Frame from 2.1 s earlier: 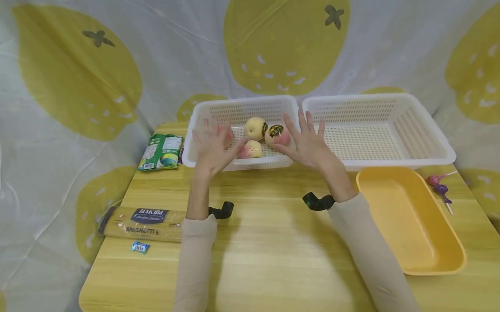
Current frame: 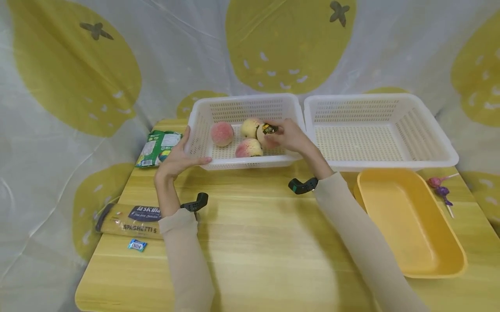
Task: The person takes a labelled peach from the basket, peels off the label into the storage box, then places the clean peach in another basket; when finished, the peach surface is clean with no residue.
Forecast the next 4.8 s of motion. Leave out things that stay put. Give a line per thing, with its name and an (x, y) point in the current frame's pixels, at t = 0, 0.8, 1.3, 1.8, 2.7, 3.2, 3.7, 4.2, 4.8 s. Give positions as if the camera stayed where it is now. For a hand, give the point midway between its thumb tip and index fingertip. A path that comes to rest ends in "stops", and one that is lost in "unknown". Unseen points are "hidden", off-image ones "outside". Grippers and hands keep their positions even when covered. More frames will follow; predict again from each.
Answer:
pink and yellow peach: (268, 135) (277, 198) (280, 196) (281, 198) (283, 201) stops
black and gold sticker label: (269, 129) (280, 193) (282, 191) (283, 191) (285, 197) (286, 199) (287, 200) (288, 198) (291, 195)
left hand: (193, 142) (182, 135) (261, 186) (275, 191) stops
right hand: (260, 128) (270, 192) (272, 191) (279, 190) (287, 191) (288, 195) (289, 194) (290, 189) (293, 191)

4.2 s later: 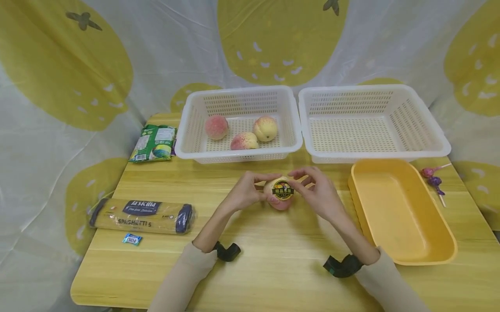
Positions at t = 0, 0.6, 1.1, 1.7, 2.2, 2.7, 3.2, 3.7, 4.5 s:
pink and yellow peach: (279, 194) (279, 195) (280, 193) (282, 191) (280, 190) (284, 195) (329, 155) (344, 126) (350, 142)
black and gold sticker label: (283, 191) (285, 188) (362, 170) (372, 185) (366, 188) stops
left hand: (272, 188) (272, 187) (267, 186) (267, 185) (267, 186) (270, 189) (306, 152) (330, 121) (342, 141)
right hand: (284, 182) (287, 183) (366, 167) (375, 179) (378, 173) (419, 145) (436, 131) stops

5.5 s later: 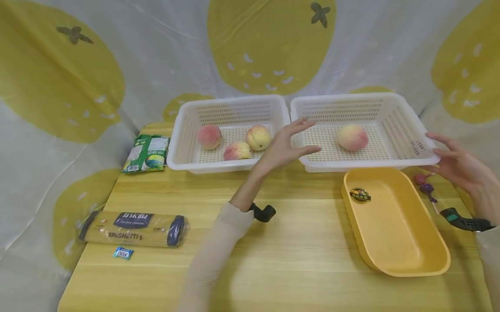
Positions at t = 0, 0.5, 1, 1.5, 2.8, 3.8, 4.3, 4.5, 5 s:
pink and yellow peach: (259, 138) (259, 138) (259, 138) (259, 138) (257, 138) (268, 152) (281, 196) stops
left hand: (311, 134) (204, 133) (180, 145) (179, 146) unknown

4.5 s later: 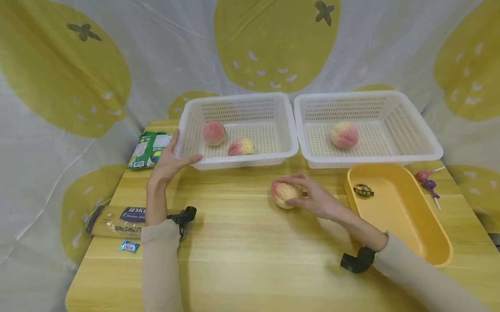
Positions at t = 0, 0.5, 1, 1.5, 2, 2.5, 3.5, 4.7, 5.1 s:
pink and yellow peach: (286, 192) (286, 193) (281, 198) (277, 197) (278, 197) (277, 199) (279, 200) hidden (280, 199)
black and gold sticker label: hidden hidden hidden hidden (288, 188) (283, 192) (285, 201) stops
left hand: (181, 141) (263, 178) (274, 193) (272, 189) (276, 193) (273, 191) (278, 200) unknown
right hand: (276, 191) (276, 192) (278, 193) (276, 192) (281, 188) (281, 192) (284, 193) stops

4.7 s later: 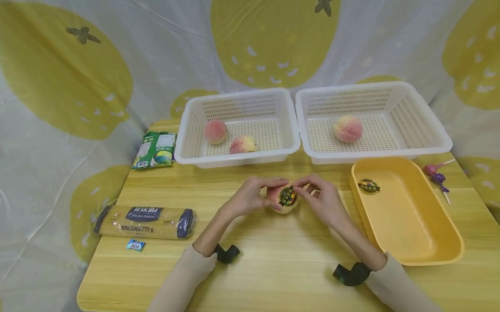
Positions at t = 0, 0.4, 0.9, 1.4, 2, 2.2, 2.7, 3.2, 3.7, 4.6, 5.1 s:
pink and yellow peach: hidden (282, 197) (281, 196) (282, 196) (281, 195) (280, 195) (281, 195) (283, 195) (282, 196) (338, 137) (343, 145)
black and gold sticker label: (287, 197) (286, 197) (287, 196) (362, 191) (382, 205) (382, 213) stops
right hand: (289, 187) (288, 189) (290, 190) (366, 182) (376, 194) (376, 193) (404, 171) (434, 128) (433, 131) (438, 132) (440, 133)

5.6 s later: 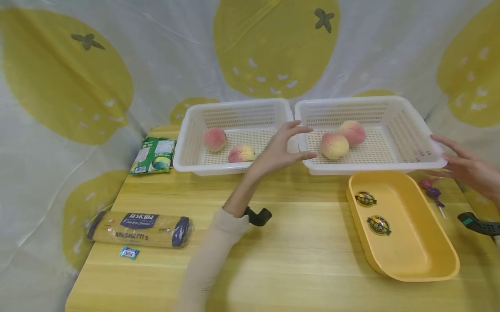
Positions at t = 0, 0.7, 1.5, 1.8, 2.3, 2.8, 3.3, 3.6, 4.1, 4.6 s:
pink and yellow peach: (241, 155) (241, 155) (241, 155) (240, 155) (241, 153) (245, 133) (272, 164) (282, 200) (285, 208) (286, 206)
left hand: (308, 143) (185, 148) (185, 150) (184, 150) (184, 150) (184, 149) (185, 149) (184, 149) (181, 147) (251, 199)
right hand: (433, 146) (427, 120) (244, 142) (235, 154) (233, 148) (241, 127) (273, 156) (282, 191) (284, 200) (285, 197)

